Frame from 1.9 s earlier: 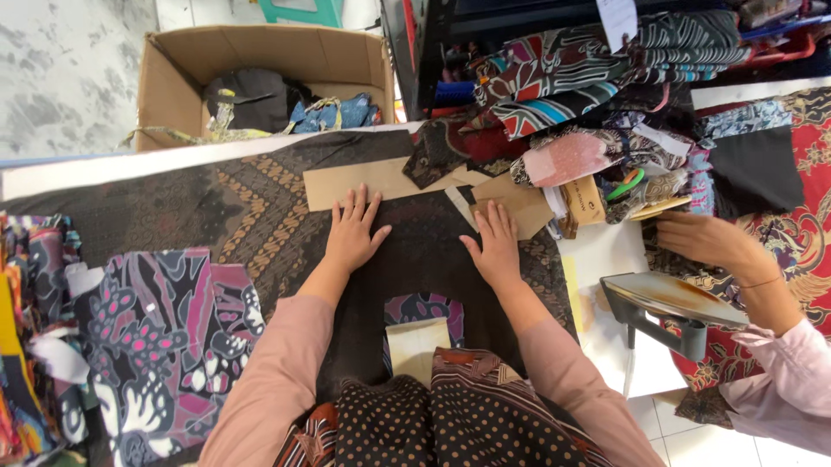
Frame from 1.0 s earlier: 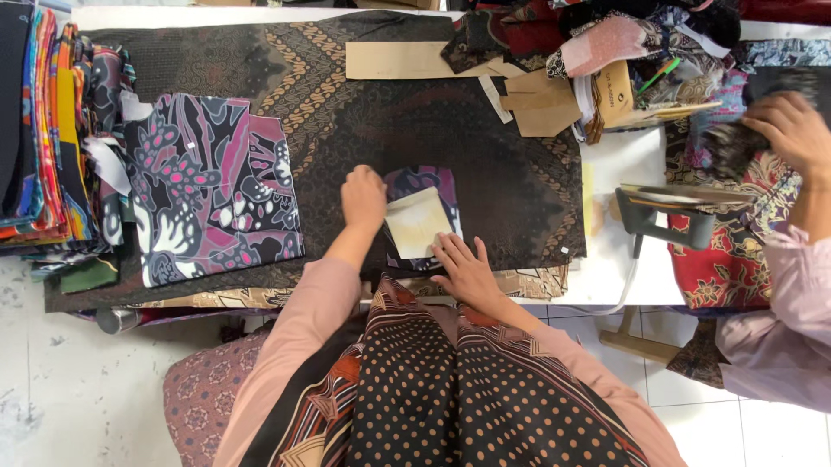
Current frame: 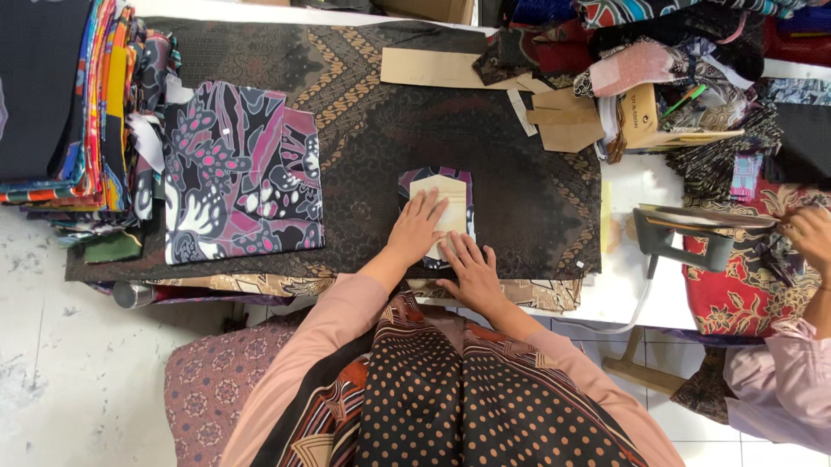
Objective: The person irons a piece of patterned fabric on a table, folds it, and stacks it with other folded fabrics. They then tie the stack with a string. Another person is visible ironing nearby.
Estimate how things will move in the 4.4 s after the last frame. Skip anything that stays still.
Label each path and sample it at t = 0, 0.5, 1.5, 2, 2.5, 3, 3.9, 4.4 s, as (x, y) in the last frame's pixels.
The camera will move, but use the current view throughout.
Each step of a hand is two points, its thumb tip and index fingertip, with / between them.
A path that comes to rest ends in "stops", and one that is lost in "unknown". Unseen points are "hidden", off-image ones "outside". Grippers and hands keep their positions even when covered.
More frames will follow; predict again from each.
small purple patterned fabric pocket piece: (436, 214) (440, 213) (442, 221) (442, 218) (443, 220) (445, 223) stops
dark grey electric iron: (695, 233) (695, 233) (694, 230) (493, 188) (496, 201) (497, 195) (541, 186) (548, 190)
left hand: (443, 234)/(445, 199) (444, 236)/(443, 198) (441, 239)/(442, 191) (442, 236)/(440, 195) (428, 176)/(430, 166) (424, 204)/(430, 181) (435, 244)/(422, 195) (432, 242)/(429, 214)
right hand: (440, 282)/(444, 243) (462, 198)/(466, 179) (684, 252)/(725, 256) (456, 169)/(480, 156) (461, 189)/(484, 182) (460, 185)/(483, 178) (500, 177)/(515, 153) (440, 182)/(439, 182)

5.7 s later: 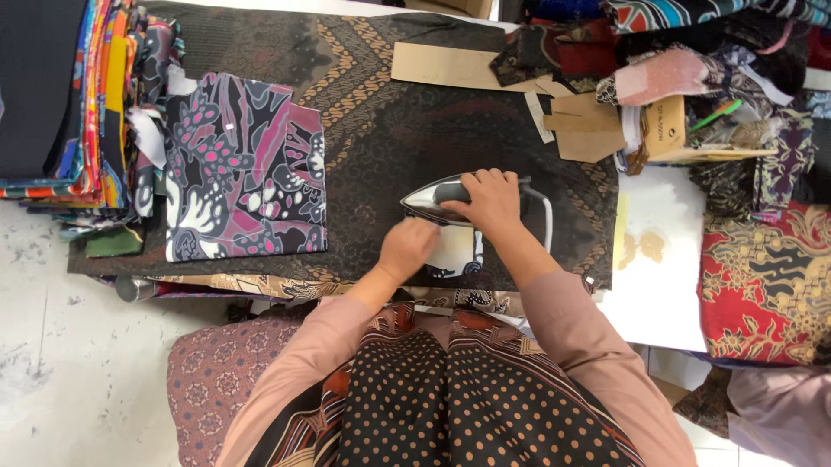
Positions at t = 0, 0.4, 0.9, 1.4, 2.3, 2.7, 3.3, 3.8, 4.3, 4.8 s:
small purple patterned fabric pocket piece: (453, 249) (445, 231) (477, 165) (441, 212) (434, 213) (439, 225) (437, 221) (447, 223) (428, 234) (431, 233)
cream pocket template card: (452, 248) (443, 236) (474, 165) (438, 205) (428, 210) (438, 212) (427, 222) stops
dark grey electric iron: (467, 200) (561, 193) (571, 211) (571, 211) (570, 214) (513, 223) (490, 211) (489, 197) (475, 213) (474, 213)
left hand: (433, 236)/(434, 228) (434, 204)/(433, 185) (458, 200)/(464, 174) (449, 239)/(456, 212) (456, 242)/(469, 204) (444, 221)/(443, 200) (426, 193)/(431, 178) (432, 217)/(437, 191) (410, 203)/(407, 201) (421, 231)/(417, 214)
right hand: (446, 206)/(467, 185) (537, 197)/(565, 175) (483, 207)/(492, 193) (472, 236)/(471, 220) (517, 209)/(537, 187) (478, 208)/(501, 198) (458, 198)/(482, 189) (457, 181)/(481, 175) (440, 205)/(463, 196) (438, 201)/(462, 192)

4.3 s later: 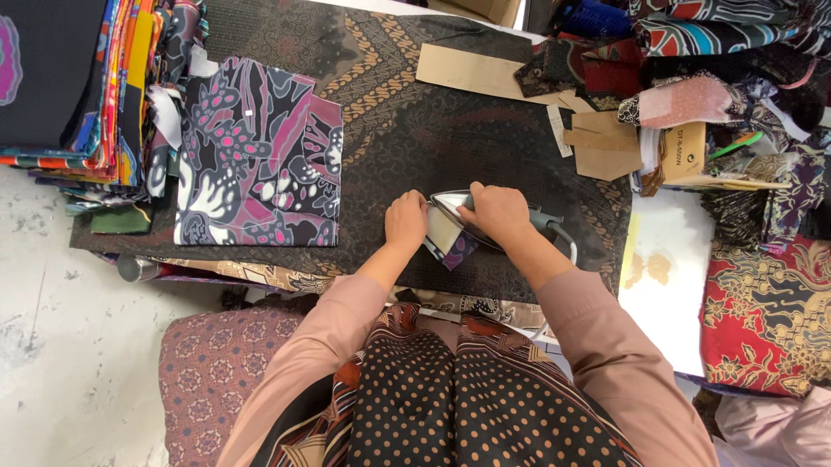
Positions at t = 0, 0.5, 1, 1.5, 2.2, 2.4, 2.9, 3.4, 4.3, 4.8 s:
small purple patterned fabric pocket piece: (449, 239) (453, 239) (459, 246) (459, 246) (452, 229) (451, 225) (450, 221) (449, 217) (446, 217) (476, 231)
cream pocket template card: (443, 232) (443, 232) (443, 232) (443, 232) (443, 232) (443, 232) (443, 232) (443, 232) (443, 232) (478, 238)
dark grey electric iron: (491, 218) (490, 219) (468, 225) (540, 217) (564, 215) (564, 215) (564, 215) (529, 256) (502, 244) (718, 264)
left hand: (425, 203)/(422, 201) (434, 232)/(431, 215) (412, 229)/(412, 214) (411, 239)/(425, 221) (437, 267)/(427, 244) (436, 254)/(431, 240) (435, 248)/(469, 239) (429, 247)/(468, 237) (418, 232)/(403, 202) (444, 212)/(444, 201)
right hand: (457, 208)/(481, 201) (456, 204)/(480, 196) (437, 226)/(453, 211) (504, 219)/(524, 202) (473, 249)/(469, 241) (471, 243)/(472, 238) (499, 215)/(498, 208) (497, 256)/(519, 246) (460, 245)/(481, 234) (762, 277)/(752, 274)

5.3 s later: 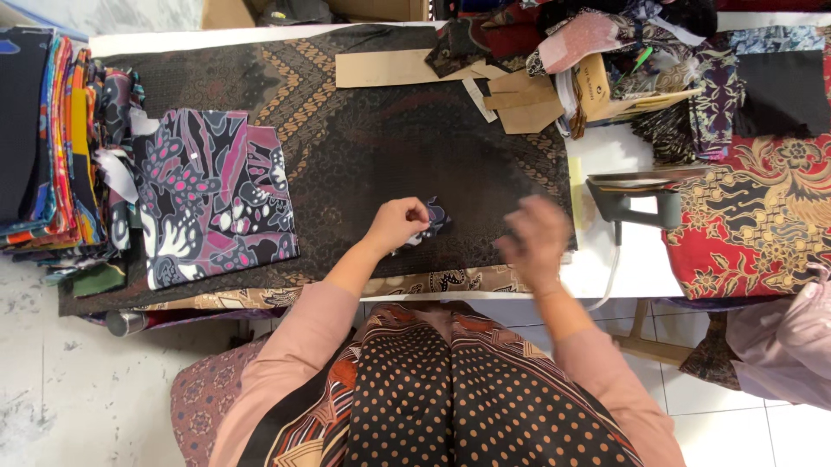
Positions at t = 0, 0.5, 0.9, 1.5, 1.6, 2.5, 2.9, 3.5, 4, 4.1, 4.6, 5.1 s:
small purple patterned fabric pocket piece: (426, 222) (406, 226) (400, 212) (404, 209) (391, 204) (391, 204) (377, 205) (384, 197) (403, 202) (404, 203) (406, 199) (403, 211)
cream pocket template card: (404, 225) (403, 243) (407, 239) (466, 135) (463, 127) stops
left hand: (425, 224)/(424, 220) (411, 218)/(407, 211) (401, 179)/(395, 176) (398, 227)/(392, 211) (386, 222)/(370, 212) (381, 235)/(373, 234) (386, 242)/(376, 223) (375, 224)/(374, 219) (381, 197)/(372, 183) (382, 194)/(375, 184) (384, 217)/(388, 212) (384, 212)/(376, 206)
right hand: (506, 235)/(516, 218) (424, 245)/(421, 236) (424, 232)/(424, 229) (505, 143)/(519, 129) (491, 163)/(507, 152) (418, 192)/(414, 176) (383, 196)/(370, 188) (428, 222)/(418, 209) (430, 180)/(433, 176) (430, 181)/(433, 173) (445, 221)/(436, 211) (427, 203)/(432, 187)

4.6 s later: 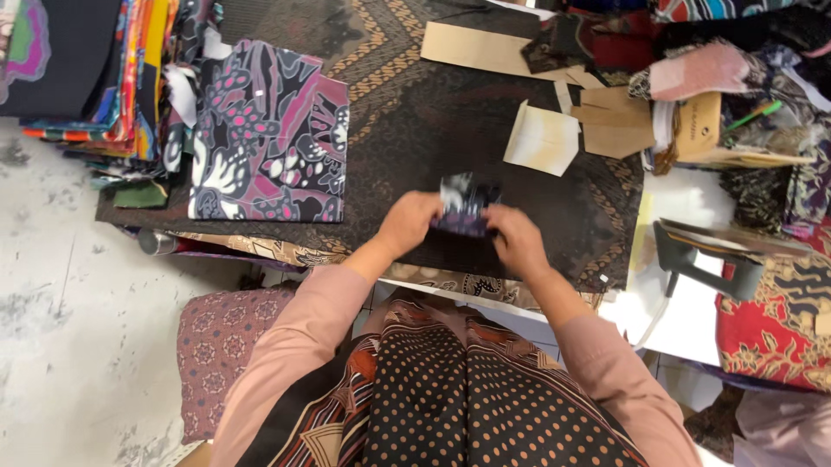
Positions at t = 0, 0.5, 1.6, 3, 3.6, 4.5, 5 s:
small purple patterned fabric pocket piece: (465, 205) (451, 210) stops
dark grey electric iron: (721, 256) (721, 256) (725, 251) (229, 204) (237, 188) (381, 242) (704, 273)
large purple butterfly-print fabric: (269, 136) (269, 136) (269, 136) (269, 136) (269, 136) (254, 150) (274, 169)
left hand: (431, 213)/(437, 210) (428, 204)/(420, 197) (258, 219)/(212, 204) (197, 230)/(195, 239) (201, 231)/(199, 239) (259, 237)/(256, 210) (339, 253)/(329, 231)
right hand: (495, 232)/(489, 221) (475, 205)/(483, 190) (756, 259)/(792, 279) (213, 221)/(219, 197) (220, 208)/(231, 184) (371, 232)/(388, 211) (704, 274)/(744, 260)

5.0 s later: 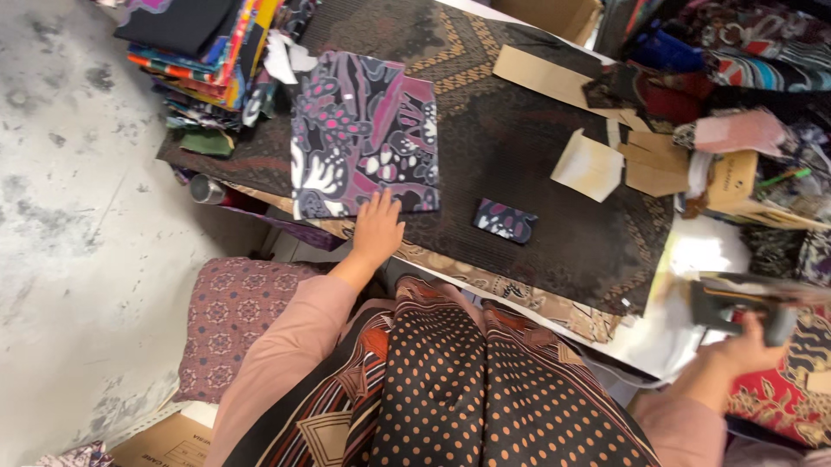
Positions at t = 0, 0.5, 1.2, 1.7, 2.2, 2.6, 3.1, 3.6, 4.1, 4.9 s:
small purple patterned fabric pocket piece: (504, 221) (509, 225) (385, 151) (379, 150) hidden hidden hidden hidden hidden hidden
large purple butterfly-print fabric: (365, 135) (362, 142) (355, 142) (374, 135) (416, 139) (402, 173) (297, 47) outside outside outside
stack of colorful folded fabrics: (192, 32) (192, 32) (192, 32) (192, 32) (192, 32) (192, 32) (192, 32) (192, 32) outside outside
left hand: (402, 226)/(398, 203) (488, 217)/(490, 199) (307, 203)/(306, 212) (367, 192)/(365, 180) (379, 218)/(368, 184) (376, 217)/(383, 211) (232, 137)/(211, 117) (157, 86)/(167, 88) (186, 106)/(177, 98) (203, 14)/outside
right hand: (746, 305)/(785, 297) (573, 254)/(599, 232) (384, 154)/(387, 139) (397, 188)/(394, 180) (430, 156)/(440, 139) (424, 169)/(425, 185) (312, 22)/outside outside (188, 59)/(162, 14) (274, 37)/outside

